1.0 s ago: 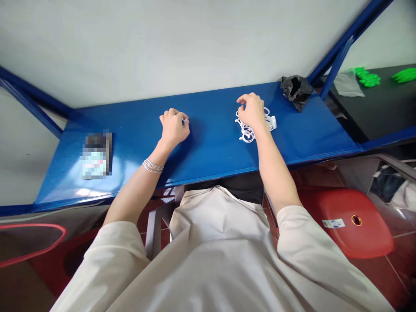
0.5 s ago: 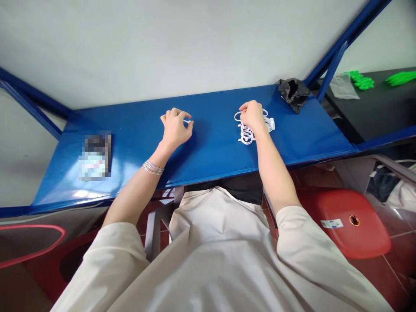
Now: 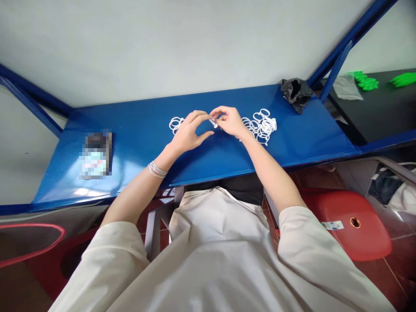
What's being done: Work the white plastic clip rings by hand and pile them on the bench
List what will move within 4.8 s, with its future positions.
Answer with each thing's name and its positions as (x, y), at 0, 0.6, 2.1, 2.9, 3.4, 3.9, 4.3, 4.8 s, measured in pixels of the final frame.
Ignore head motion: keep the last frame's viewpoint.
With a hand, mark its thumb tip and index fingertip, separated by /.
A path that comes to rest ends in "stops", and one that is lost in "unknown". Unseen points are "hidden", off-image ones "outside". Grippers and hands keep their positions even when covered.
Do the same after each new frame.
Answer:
white plastic clip ring: (213, 122) (202, 129) (203, 123) (199, 121) (197, 121) (193, 121) (190, 122) (187, 122)
white plastic clip ring: (265, 113) (265, 113) (265, 113) (265, 113) (265, 113) (261, 110) (259, 109) (256, 107)
left hand: (212, 132)/(211, 120) (207, 124)/(203, 124) (204, 120)/(203, 118) (203, 114)/(202, 119) (202, 110)/(198, 125) unknown
right hand: (210, 120)/(211, 116) (202, 123)/(205, 128) (197, 117)/(206, 120) (207, 119)/(209, 120) (217, 105)/(221, 108) (239, 102)/(244, 99) (252, 111)/(254, 107) (251, 103)/(250, 104)

